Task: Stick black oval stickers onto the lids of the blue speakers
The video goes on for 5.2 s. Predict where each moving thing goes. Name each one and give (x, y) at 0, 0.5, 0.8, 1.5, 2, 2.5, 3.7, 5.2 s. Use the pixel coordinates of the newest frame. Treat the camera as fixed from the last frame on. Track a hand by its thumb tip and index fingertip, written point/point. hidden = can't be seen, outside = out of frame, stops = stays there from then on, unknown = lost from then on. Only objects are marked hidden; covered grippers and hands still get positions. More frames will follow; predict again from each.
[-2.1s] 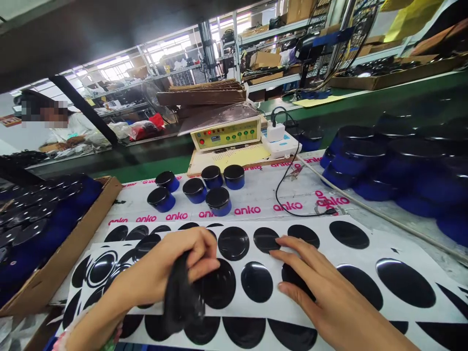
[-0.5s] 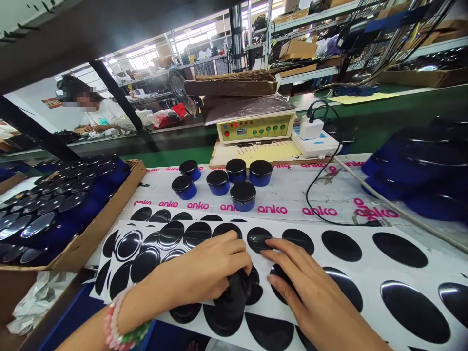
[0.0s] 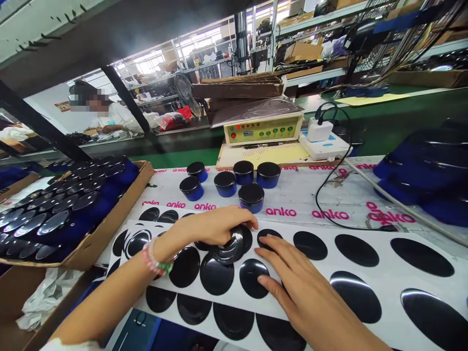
bunch of black sticker offcut rings: (233, 245) (214, 245) (196, 285) (107, 301) (204, 235) (144, 244) (178, 234) (183, 235)
left hand: (224, 229)/(257, 230) (206, 230)/(220, 237) (195, 261)/(205, 261) (144, 266)/(123, 277) (202, 224)/(226, 227) (158, 231)/(153, 229) (175, 226)/(201, 223) (175, 224)/(200, 224)
right hand: (265, 271)/(255, 252) (268, 271)/(256, 252) (250, 278)/(238, 255) (249, 280)/(239, 259) (231, 260)/(221, 256) (232, 262)/(221, 257) (203, 253)/(202, 255) (203, 256)/(201, 255)

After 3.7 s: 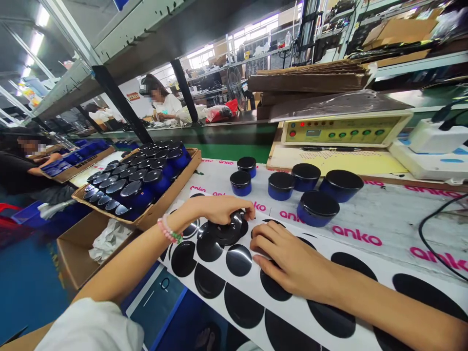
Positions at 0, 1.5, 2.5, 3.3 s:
bunch of black sticker offcut rings: (229, 227) (233, 229) (200, 256) (144, 252)
left hand: (226, 218)/(253, 222) (226, 216)/(252, 223) (203, 245)/(226, 238) (155, 241)/(156, 232)
right hand: (257, 255)/(255, 257) (257, 258)/(254, 256) (253, 261)/(248, 256) (251, 254)/(240, 247)

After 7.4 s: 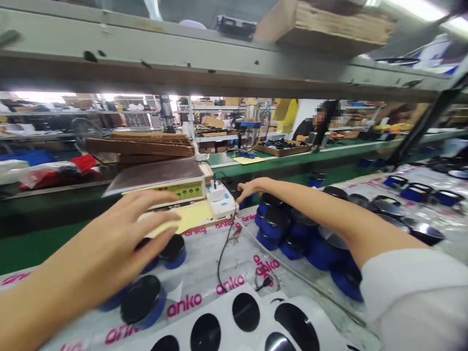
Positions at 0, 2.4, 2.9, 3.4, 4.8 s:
left hand: (185, 214)/(192, 210) (322, 192)/(316, 184) unknown
right hand: (237, 198)/(237, 194) (363, 190)/(362, 192) (360, 197)/(357, 198) (339, 177)/(337, 176) unknown

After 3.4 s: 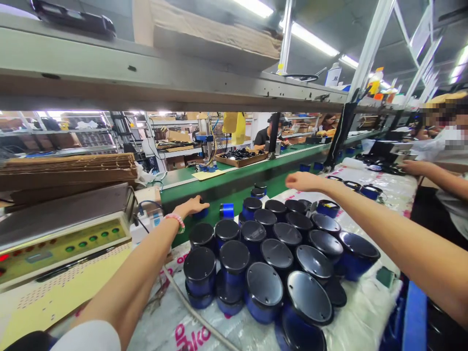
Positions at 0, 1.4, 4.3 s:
left hand: (208, 205)/(204, 203) (246, 206)/(239, 211) outside

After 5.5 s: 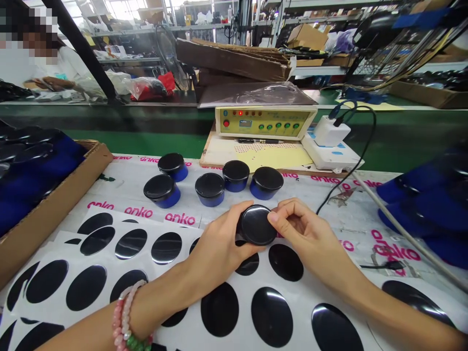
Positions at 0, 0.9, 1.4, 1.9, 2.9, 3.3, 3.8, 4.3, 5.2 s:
blue speaker with black lid: (254, 227) (190, 129) (154, 134) stops
blue speaker with black lid: (266, 183) (266, 183) (266, 183) (273, 232) (283, 240) (287, 242) (287, 237) (181, 138) (185, 133)
blue speaker with black lid: (235, 175) (235, 175) (235, 175) (235, 175) (235, 175) (235, 175) (235, 175) (235, 175) (288, 219)
black oval sticker: (258, 224) (188, 120) (151, 128) stops
black oval sticker: (336, 330) (336, 330) (336, 330) outside (288, 238) (289, 239) (284, 231) (246, 192) (182, 127)
black oval sticker: (286, 262) (286, 262) (286, 262) (286, 262) (286, 262) (286, 262) (286, 262) (290, 269) (322, 206)
left hand: (263, 246)/(255, 206) (198, 131)/(185, 116) (280, 182)/(283, 152) (294, 257)/(277, 199) (291, 262)/(287, 202) (292, 263)/(290, 202) (293, 263)/(305, 224) (201, 131)/(193, 121) (296, 241)/(288, 173)

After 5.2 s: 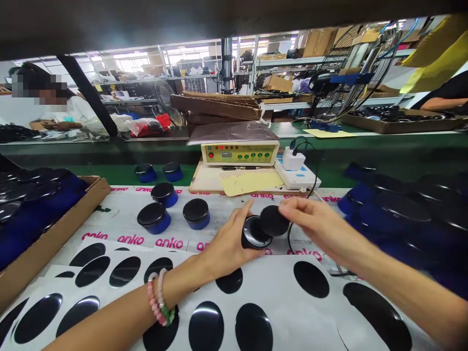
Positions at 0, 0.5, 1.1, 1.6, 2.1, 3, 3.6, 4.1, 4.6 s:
blue speaker with black lid: (254, 233) (254, 233) (255, 232) (256, 229) (189, 167) (178, 177) stops
blue speaker with black lid: (196, 213) (196, 213) (196, 213) (196, 213) (196, 213) (257, 265) (260, 268) stops
black oval sticker: (274, 220) (256, 231) (257, 230) (256, 227) (189, 163) (176, 172) stops
black oval sticker: (311, 279) (311, 279) (311, 279) (311, 279) (312, 289) (346, 275) (261, 266) stops
left hand: (267, 254)/(254, 196) (266, 252)/(258, 200) (264, 253)/(259, 202) (265, 255)/(270, 220) (200, 160)/(196, 154) (268, 289)/(251, 226) (269, 286)/(260, 245) stops
right hand: (282, 205)/(288, 215) (263, 218)/(272, 229) (262, 219)/(271, 228) (280, 213)/(289, 225) (338, 303)/(305, 292) (336, 256)/(353, 268) (269, 252)/(281, 267) (269, 250)/(279, 264) (269, 251)/(278, 251)

